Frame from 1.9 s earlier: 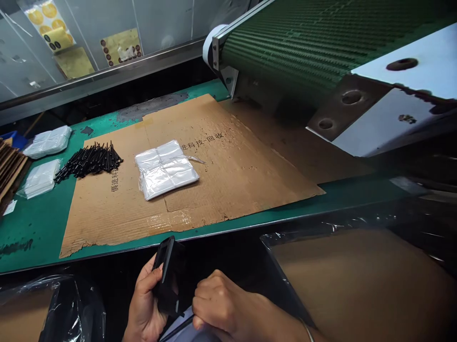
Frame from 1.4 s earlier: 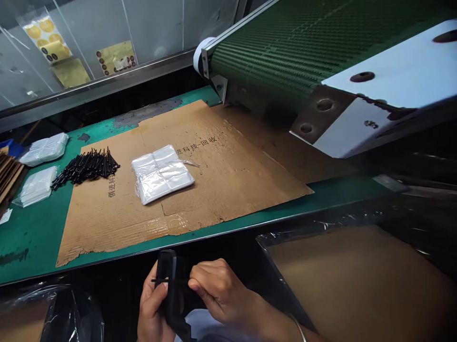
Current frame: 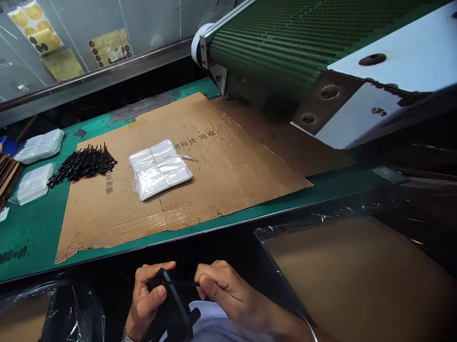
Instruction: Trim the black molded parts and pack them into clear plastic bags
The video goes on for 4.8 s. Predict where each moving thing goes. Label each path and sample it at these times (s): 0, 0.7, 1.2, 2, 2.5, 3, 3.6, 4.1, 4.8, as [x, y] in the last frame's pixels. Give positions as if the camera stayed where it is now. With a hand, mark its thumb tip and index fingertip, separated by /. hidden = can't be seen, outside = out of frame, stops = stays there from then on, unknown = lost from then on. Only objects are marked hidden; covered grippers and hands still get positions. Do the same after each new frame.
black molded plastic part: [176, 304] [174, 268] [164, 266] [171, 273] [169, 281] [171, 284] [172, 288] [165, 303] [157, 286]
thin black trimming tool: [183, 283] [182, 273] [181, 267] [177, 247] [177, 256] [166, 278] [168, 274] [177, 250] [214, 187]
left hand: [163, 285]/[164, 265] [166, 262]/[166, 252] [159, 261]/[165, 253] [165, 267]/[172, 259] [164, 259]/[162, 243] [167, 264]/[164, 249] [160, 269]/[152, 245] [168, 285]/[180, 268] [178, 268]/[169, 296]
right hand: [203, 287]/[203, 304] [178, 301]/[189, 296] [199, 265]/[199, 281] [193, 248]/[197, 264] [189, 253]/[203, 272] [185, 279]/[197, 292] [183, 275]/[193, 295] [188, 249]/[197, 270] [221, 197]/[219, 191]

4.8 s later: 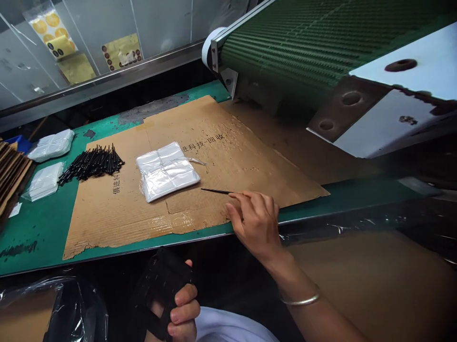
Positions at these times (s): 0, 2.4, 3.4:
black molded plastic part: [163, 290] [186, 205] [186, 205]
clear plastic bag: hidden [163, 170] [165, 248]
left hand: [183, 273]/[175, 300] [162, 226]/[164, 213] [154, 235]/[163, 236]
right hand: [230, 202]/[227, 196] [149, 175]/[155, 177] [158, 251]/[168, 240]

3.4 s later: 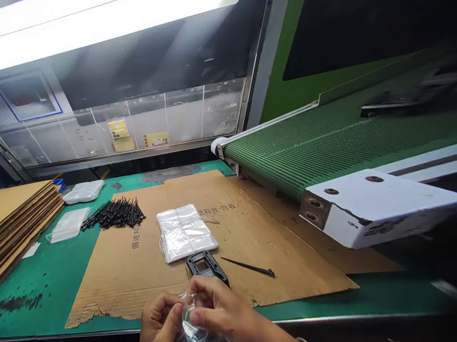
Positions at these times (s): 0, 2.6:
clear plastic bag: [191, 321] [185, 329]
left hand: [180, 301]/[186, 308] [155, 317]/[161, 304]
right hand: [188, 320]/[193, 311] [200, 329]/[197, 335]

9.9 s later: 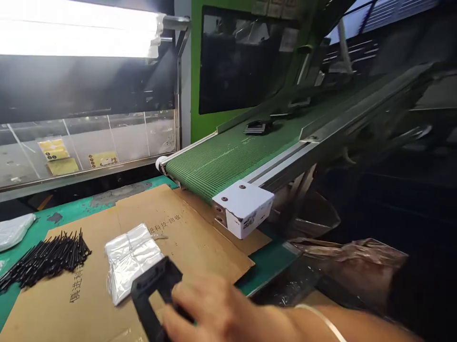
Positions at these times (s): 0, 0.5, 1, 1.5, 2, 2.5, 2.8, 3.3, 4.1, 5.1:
thin black trimming tool: hidden [187, 274] [168, 325] outside outside outside outside outside outside outside
black molded plastic part: [159, 297] [151, 330] outside outside outside outside outside outside outside outside
right hand: [168, 313]/[170, 314] [185, 281]/[181, 279] [167, 316]/outside outside outside outside outside outside outside outside

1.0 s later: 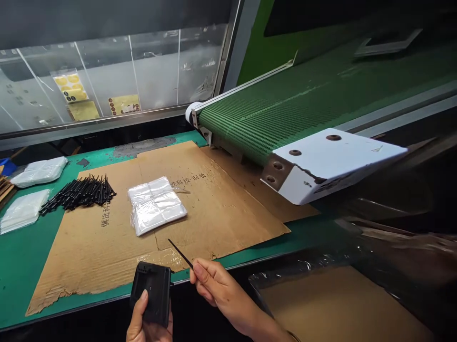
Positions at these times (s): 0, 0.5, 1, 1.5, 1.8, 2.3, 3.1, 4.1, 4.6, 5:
thin black trimming tool: [184, 257] [163, 328] [178, 283] [177, 318] outside outside [170, 295] outside outside outside
black molded plastic part: [164, 280] [155, 298] [160, 315] [169, 331] [168, 338] [163, 331] outside outside [179, 320] [170, 310]
right hand: [193, 258]/[192, 282] [182, 323]/outside [191, 287]/[195, 309] [195, 324]/outside [194, 330]/outside outside [202, 301]/[208, 330] outside [195, 332]/[201, 337] outside/[187, 336]

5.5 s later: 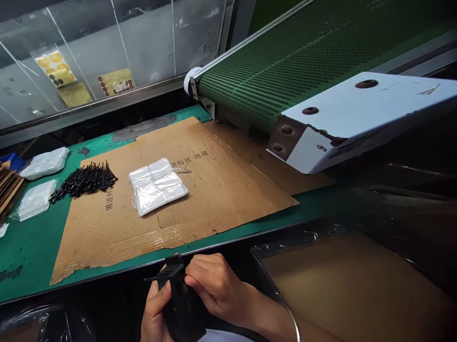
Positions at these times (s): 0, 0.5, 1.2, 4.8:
thin black trimming tool: [164, 277] [171, 272] [178, 266] hidden
black molded plastic part: [179, 297] [170, 294] [176, 304] [174, 220]
left hand: [172, 277]/[171, 259] [166, 275]/[162, 259] [168, 293]/[176, 264] [147, 239]/[152, 230]
right hand: [189, 279]/[194, 294] [204, 327]/[214, 339] [197, 269]/[203, 289] [146, 200]/[153, 198]

